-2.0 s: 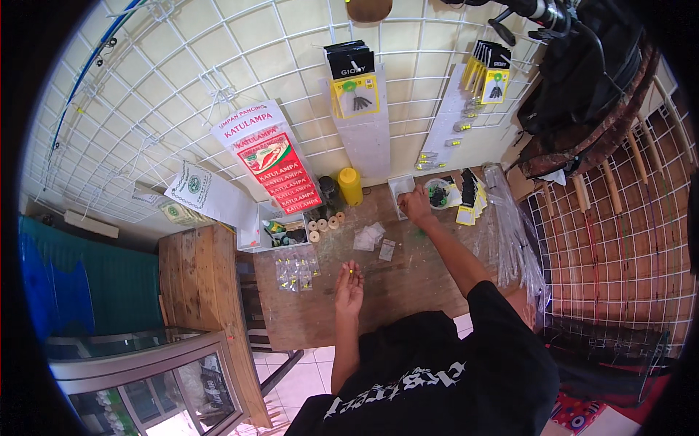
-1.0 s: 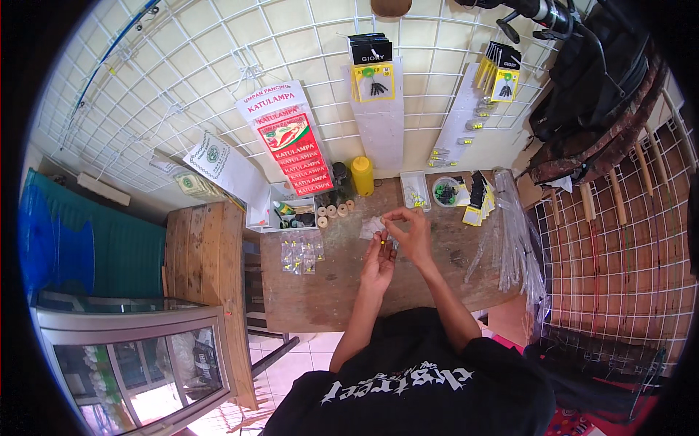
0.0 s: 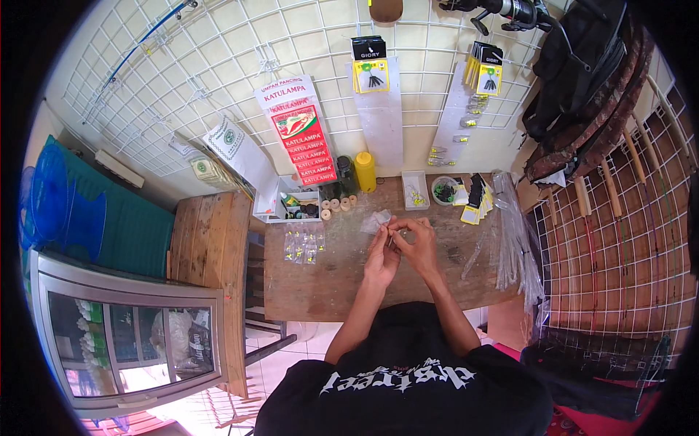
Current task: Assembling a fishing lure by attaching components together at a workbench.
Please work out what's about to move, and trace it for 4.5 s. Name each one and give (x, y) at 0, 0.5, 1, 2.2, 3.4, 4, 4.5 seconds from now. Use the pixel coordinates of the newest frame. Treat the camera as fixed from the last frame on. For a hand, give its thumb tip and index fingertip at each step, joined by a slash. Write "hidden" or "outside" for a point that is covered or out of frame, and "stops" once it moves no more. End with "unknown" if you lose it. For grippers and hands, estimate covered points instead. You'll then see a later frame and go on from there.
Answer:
fishing rig with yellow beads and thin line: (390, 234) (390, 230) (386, 233) (389, 238) (393, 236) (400, 229) (406, 230)
left hand: (382, 228)/(387, 220) (380, 226)/(387, 219) (377, 228)/(384, 222) (385, 235)/(387, 230) (387, 234)/(386, 232) (402, 241)/(396, 217) (405, 237)/(403, 223)
right hand: (394, 233)/(394, 226) (396, 228)/(391, 228) (386, 240)/(386, 226) (394, 238)/(391, 233) (401, 238)/(399, 233) (407, 231)/(407, 226) (410, 229)/(412, 225)

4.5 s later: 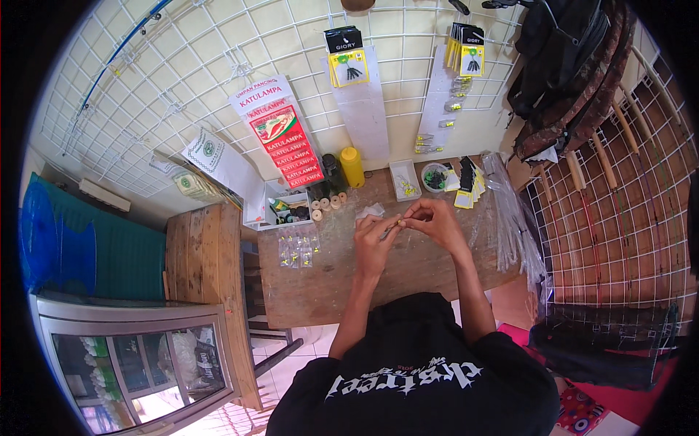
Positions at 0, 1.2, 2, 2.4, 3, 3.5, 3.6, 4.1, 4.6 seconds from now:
fishing rig with yellow beads and thin line: (401, 222) (403, 225) (378, 218) (383, 220) (382, 221) (393, 227) (396, 227) (402, 230) (394, 227)
left hand: (400, 230)/(397, 216) (403, 231)/(399, 215) (377, 225)/(376, 211) (384, 228)/(380, 214) (384, 225)/(375, 210) (398, 232)/(390, 219) (400, 234)/(394, 221) (404, 236)/(400, 223) (399, 232)/(394, 223)
right hand: (405, 221)/(406, 216) (409, 223)/(407, 219) (399, 229)/(398, 218) (394, 235)/(395, 221) (397, 238)/(398, 231) (406, 229)/(406, 220) (405, 230)/(406, 222) (408, 230)/(410, 227) (403, 233)/(400, 223)

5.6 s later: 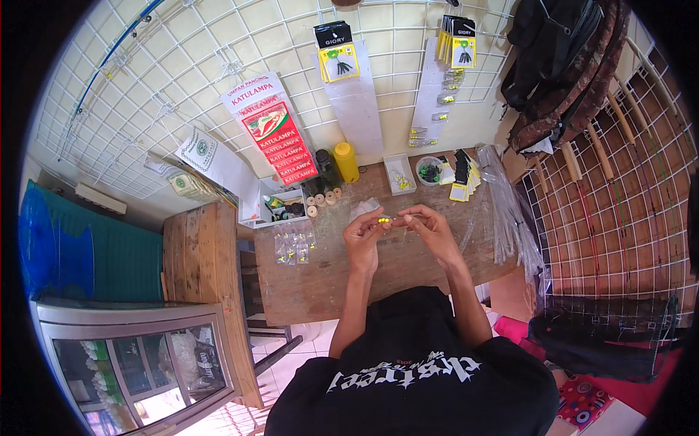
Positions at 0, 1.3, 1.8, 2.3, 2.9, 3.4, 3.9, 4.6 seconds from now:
fishing rig with yellow beads and thin line: (383, 220) (371, 217) (364, 217) (362, 213) (393, 211) (387, 219) (379, 228) (374, 231)
left hand: (387, 224)/(380, 212) (373, 221)/(368, 212) (366, 221)/(362, 213) (362, 225)/(358, 209) (393, 215)/(389, 206) (386, 222)/(383, 214) (378, 230)/(374, 225) (375, 228)/(373, 223)
right hand: (404, 221)/(398, 214) (393, 230)/(394, 226) (394, 228)/(395, 223) (392, 215)/(392, 209) (402, 206)/(403, 200) (403, 208)/(404, 203) (399, 221)/(400, 215) (404, 215)/(403, 212)

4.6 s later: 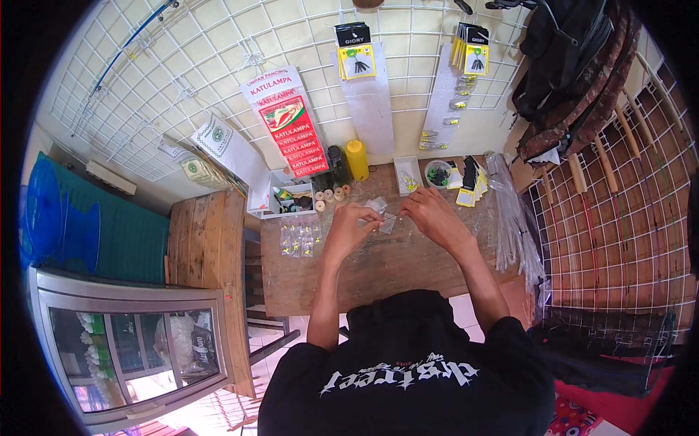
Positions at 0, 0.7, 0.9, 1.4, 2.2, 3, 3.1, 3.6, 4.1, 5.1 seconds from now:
fishing rig with yellow beads and thin line: (379, 228) (398, 251) (396, 251) (419, 262) (422, 265) (410, 260) (411, 260) (414, 248) (412, 241) (414, 228)
left hand: (381, 225)/(379, 220) (399, 246)/(400, 243) (394, 246)/(397, 243) (411, 262)/(415, 259) (416, 257)/(414, 254) (398, 254)/(385, 245) (399, 254)/(382, 242) (383, 249)/(364, 237) (410, 247)/(407, 235) (404, 236)/(395, 219)
right hand: (409, 214)/(409, 211) (424, 216)/(422, 208) (416, 244)/(414, 238) (420, 263)/(417, 255) (420, 263)/(418, 260) (414, 264)/(413, 258) (414, 263)/(414, 257) (420, 251)/(421, 246) (418, 242)/(417, 236) (421, 227)/(420, 221)

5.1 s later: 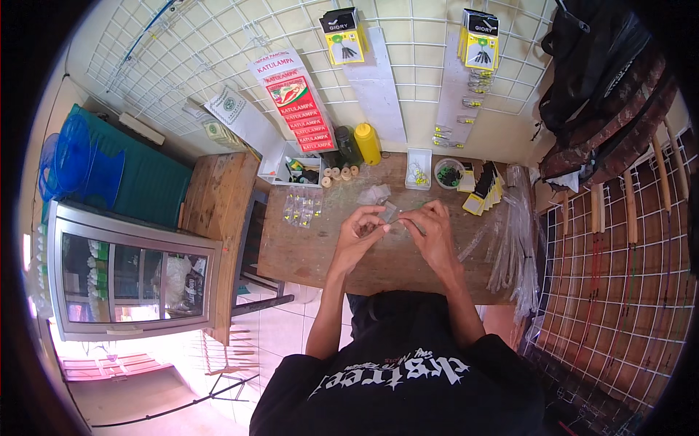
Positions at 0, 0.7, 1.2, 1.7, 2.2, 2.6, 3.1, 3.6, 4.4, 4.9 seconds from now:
fishing rig with yellow beads and thin line: (399, 222) (395, 236) (389, 236) (384, 234) (383, 233) (384, 233) (385, 222) (389, 223) (380, 224) (378, 229)
left hand: (387, 228)/(383, 209) (390, 223)/(382, 208) (386, 220)/(376, 210) (379, 219)/(370, 214) (378, 218)/(369, 215) (376, 218)/(368, 214) (380, 217)/(369, 207) (386, 218)/(372, 202) (378, 216)/(365, 206) (373, 213)/(360, 208)
right hand: (405, 224)/(405, 218) (394, 234)/(392, 229) (389, 234)/(392, 228) (387, 232)/(388, 226) (384, 231)/(386, 224) (385, 231)/(384, 224) (391, 210)/(387, 206) (393, 216)/(392, 204) (382, 227)/(380, 219) (377, 225)/(379, 218)

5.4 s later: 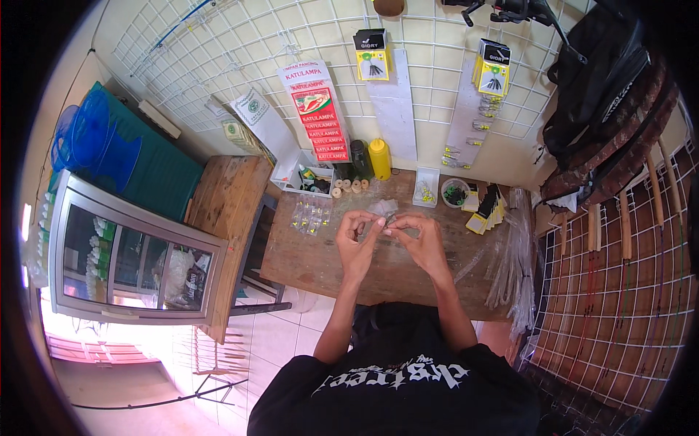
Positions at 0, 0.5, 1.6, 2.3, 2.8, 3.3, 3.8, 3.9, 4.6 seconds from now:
fishing rig with yellow beads and thin line: (388, 234) (388, 231) (382, 236) (377, 232) (391, 237) (390, 242) (390, 256) (389, 256) (421, 245)
left hand: (383, 222)/(370, 217) (381, 220)/(370, 216) (380, 233)/(380, 226) (372, 227)/(373, 226) (385, 233)/(383, 230) (388, 234)/(372, 213) (391, 245)/(374, 229) (393, 246)/(375, 229) (391, 227)/(381, 220)
right hand: (389, 232)/(392, 224) (391, 228)/(393, 224) (386, 234)/(386, 229) (400, 231)/(397, 221) (392, 234)/(392, 226) (398, 237)/(395, 230) (396, 252)/(393, 243) (395, 253)/(393, 245) (427, 244)/(429, 240)

